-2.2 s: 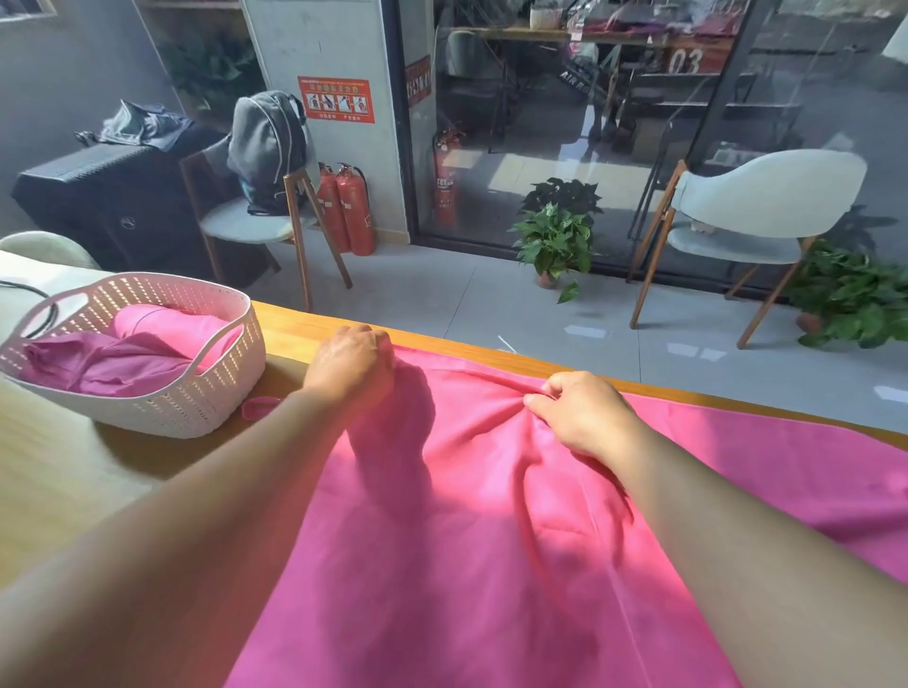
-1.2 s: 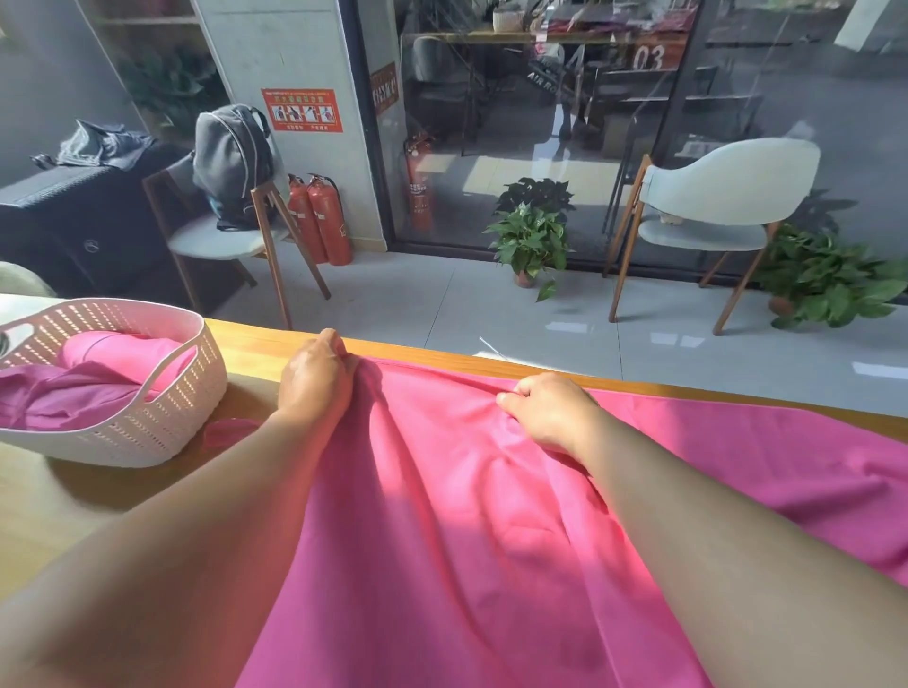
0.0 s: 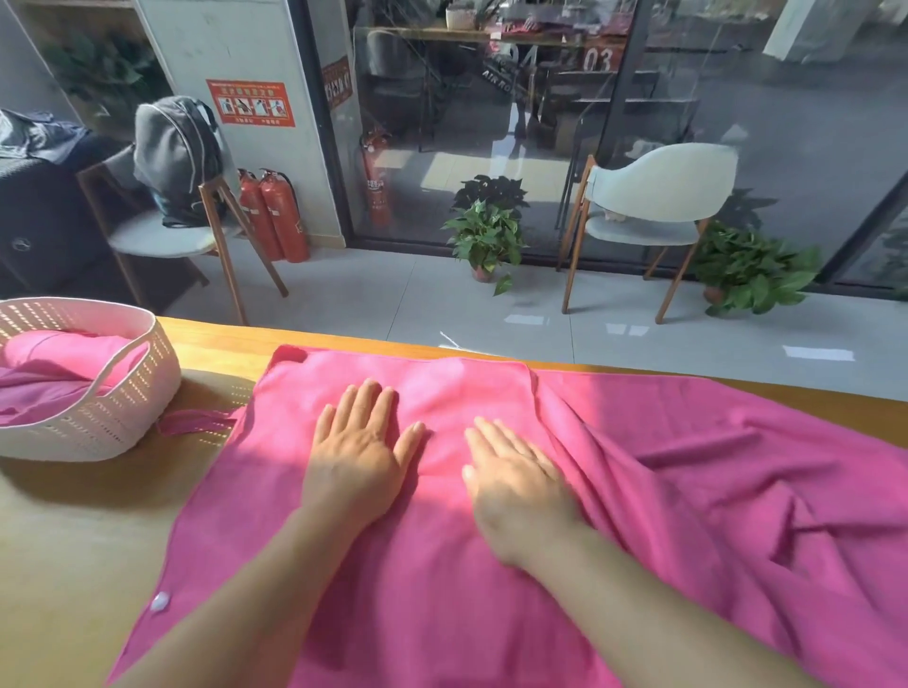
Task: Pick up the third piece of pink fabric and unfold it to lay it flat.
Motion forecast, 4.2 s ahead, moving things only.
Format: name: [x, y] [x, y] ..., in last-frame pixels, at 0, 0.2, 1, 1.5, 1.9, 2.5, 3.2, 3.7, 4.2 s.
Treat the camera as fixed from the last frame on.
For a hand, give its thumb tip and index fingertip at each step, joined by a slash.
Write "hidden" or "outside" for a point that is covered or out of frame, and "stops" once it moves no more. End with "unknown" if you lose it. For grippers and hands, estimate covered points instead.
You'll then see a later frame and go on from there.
large pink fabric with snap button and white tag: [490, 596] [508, 593] outside outside outside outside outside outside outside
left hand: [417, 420]/[391, 388] [420, 430]/[389, 389] outside outside outside outside outside outside outside
right hand: [466, 460]/[467, 415] [536, 465]/[549, 420] outside outside outside outside [86, 684]/outside outside outside

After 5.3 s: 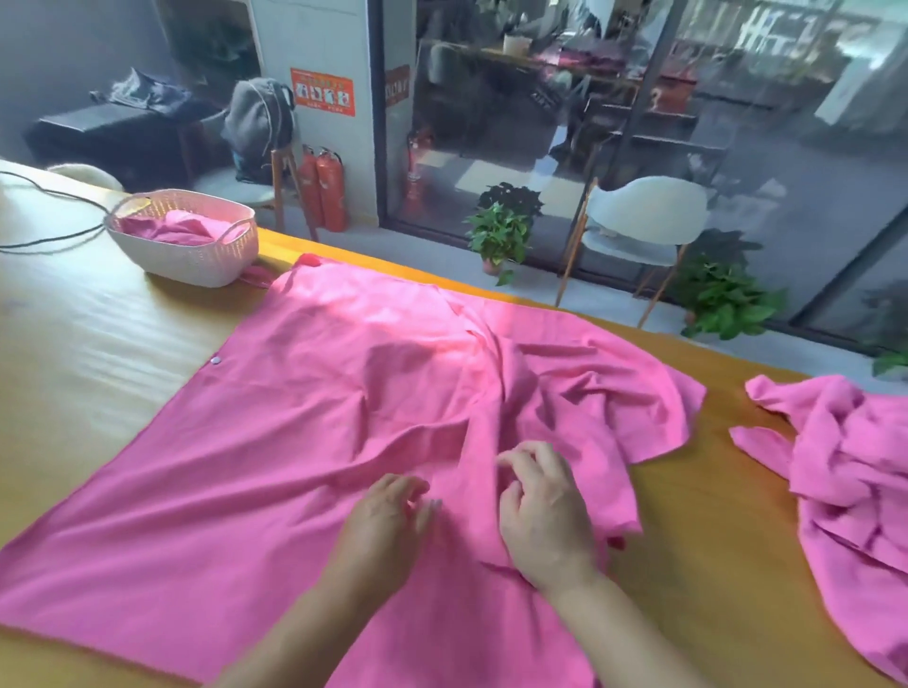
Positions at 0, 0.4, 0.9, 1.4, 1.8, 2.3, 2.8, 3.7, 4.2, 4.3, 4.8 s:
large pink fabric with snap button and white tag: [390, 447] [434, 439] [465, 414] [483, 417] [484, 427] [485, 421] [461, 432] [500, 461] [496, 470] [491, 473] [524, 483]
left hand: [436, 498]/[428, 480] [531, 436]/[530, 415] [609, 350]/[609, 338] [637, 380]/[619, 341] [636, 379]/[617, 343] [641, 422]/[606, 441] [537, 394]/[560, 415] [602, 442]/[617, 448] [704, 586]/[670, 505] [697, 616]/[701, 528] [737, 574]/[737, 586]
right hand: [518, 492]/[497, 468] [653, 458]/[655, 462] [700, 382]/[710, 406] [723, 362]/[724, 377] [705, 360]/[731, 356] [626, 465]/[644, 497] [625, 480]/[616, 498] [747, 576]/[743, 601] [731, 628]/[766, 653] [773, 664]/[799, 680] outside

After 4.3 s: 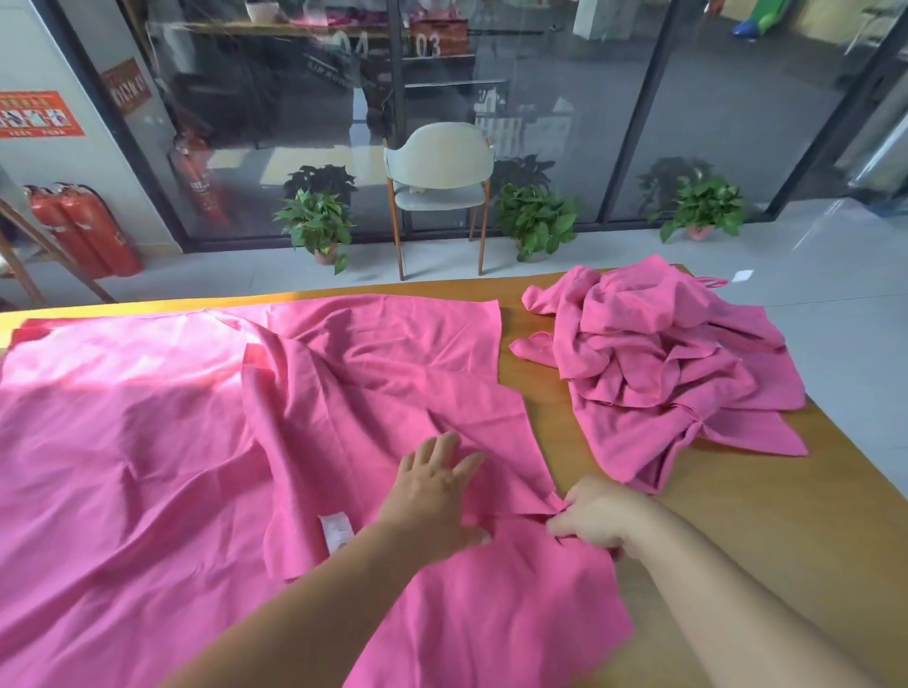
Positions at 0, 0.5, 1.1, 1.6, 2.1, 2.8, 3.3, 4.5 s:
large pink fabric with snap button and white tag: [263, 496] [292, 492] [311, 466] [359, 431] [357, 442] [304, 456] [314, 445] [325, 452]
left hand: [489, 528]/[481, 449] [509, 476]/[518, 483] [478, 356]/[485, 353] [513, 317]/[506, 294] [500, 303]/[490, 281] [258, 385]/[260, 375] [232, 352]/[225, 338] [313, 310]/[291, 284]
right hand: [549, 534]/[566, 538] [606, 624]/[619, 627] [546, 437]/[537, 442] [477, 371]/[504, 348] [487, 380]/[506, 357] [365, 527]/[362, 518] [489, 270]/[488, 290] [492, 293]/[507, 281]

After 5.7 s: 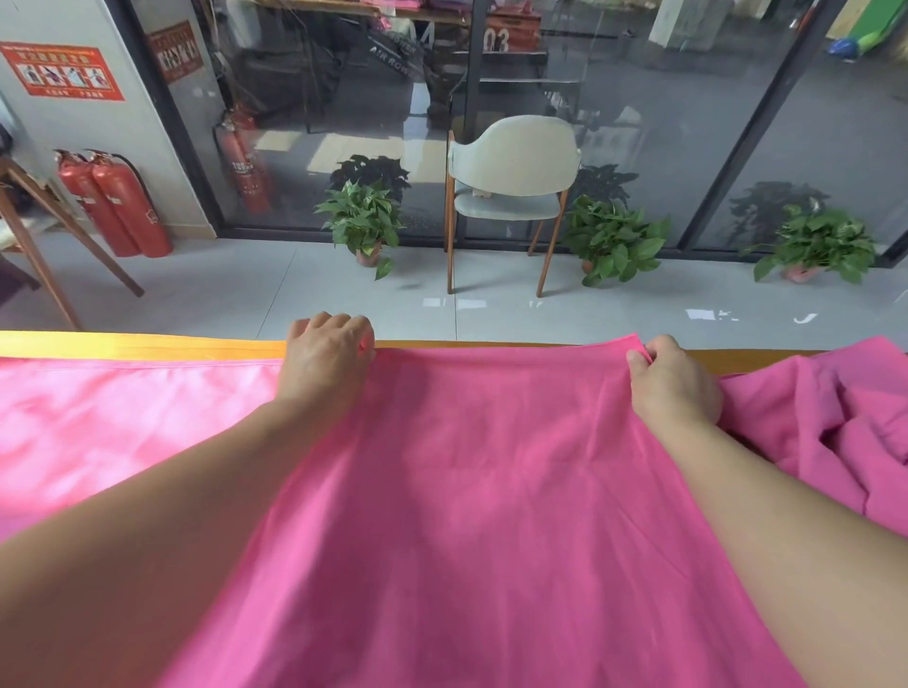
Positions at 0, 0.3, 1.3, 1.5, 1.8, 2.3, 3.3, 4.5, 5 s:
large pink fabric with snap button and white tag: [369, 603] [374, 605] outside outside outside outside outside [265, 669] [243, 673]
left hand: [366, 341]/[365, 344] [427, 372]/[426, 351] [482, 487]/[460, 412] outside/[486, 648] outside outside outside [63, 386]/[70, 389] [146, 419]/[144, 367]
right hand: [641, 347]/[650, 363] [588, 349]/[601, 322] [545, 485]/[568, 424] outside/[558, 664] outside outside outside [376, 462]/[408, 415] [362, 461]/[410, 410]

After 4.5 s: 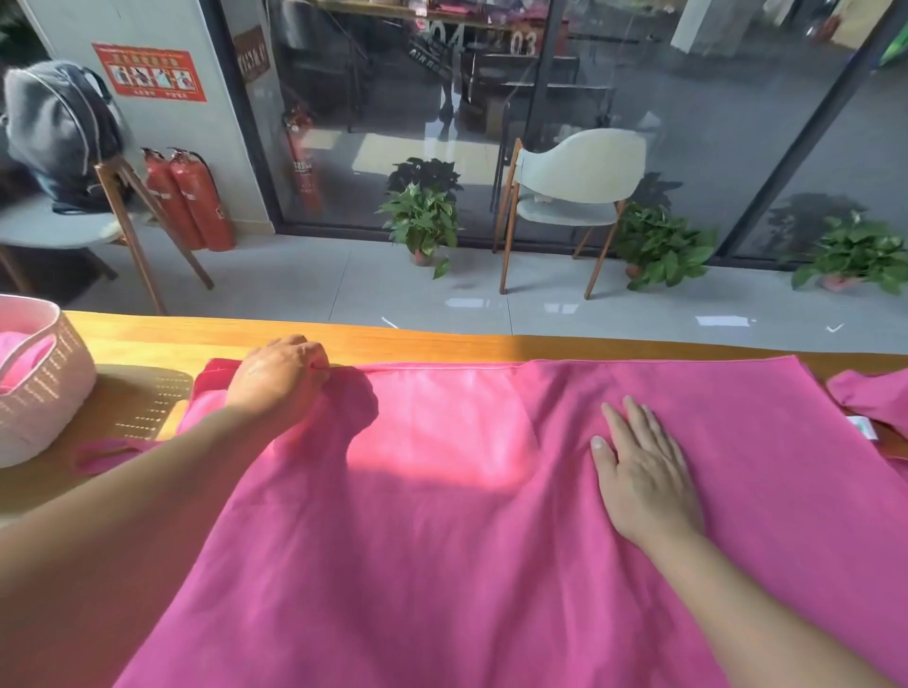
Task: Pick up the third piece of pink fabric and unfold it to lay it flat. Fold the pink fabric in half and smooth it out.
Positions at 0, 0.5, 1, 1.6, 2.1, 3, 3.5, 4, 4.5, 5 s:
large pink fabric with snap button and white tag: [539, 596] [527, 596] [518, 586] [521, 576] [522, 574] [538, 622] outside outside outside outside
left hand: [324, 368]/[324, 370] [422, 396]/[409, 353] [444, 435]/[416, 382] [323, 400]/[292, 357] [413, 400]/[386, 354] outside/[445, 595] outside outside outside outside
right hand: [600, 437]/[612, 399] [590, 435]/[613, 396] [586, 433]/[613, 394] [586, 434]/[613, 392] [584, 431]/[611, 392] outside/[615, 598] outside outside outside outside

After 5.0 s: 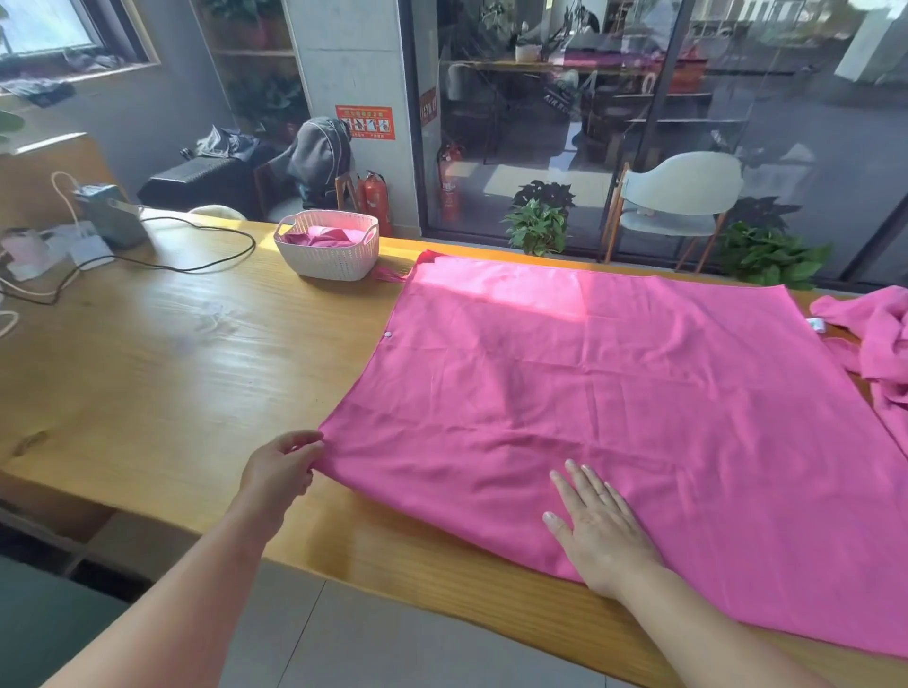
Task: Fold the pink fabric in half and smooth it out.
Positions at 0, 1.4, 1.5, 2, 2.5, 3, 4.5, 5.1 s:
large pink fabric with snap button and white tag: [603, 397] [583, 392] [584, 392] [586, 397] [586, 397] [586, 397] [595, 350] [577, 346]
left hand: [320, 448]/[319, 436] [302, 464]/[290, 488] [298, 470]/[290, 490] [325, 458]/[305, 444] [476, 497]/[440, 441] [511, 508]/[501, 473] [534, 281]/[525, 289] [534, 264]/[527, 268]
right hand: [549, 507]/[557, 462] [546, 511]/[555, 463] [550, 516]/[561, 465] [596, 517]/[620, 466] [711, 527]/[751, 494] [677, 518]/[693, 484] [704, 305]/[713, 319] [655, 278]/[663, 284]

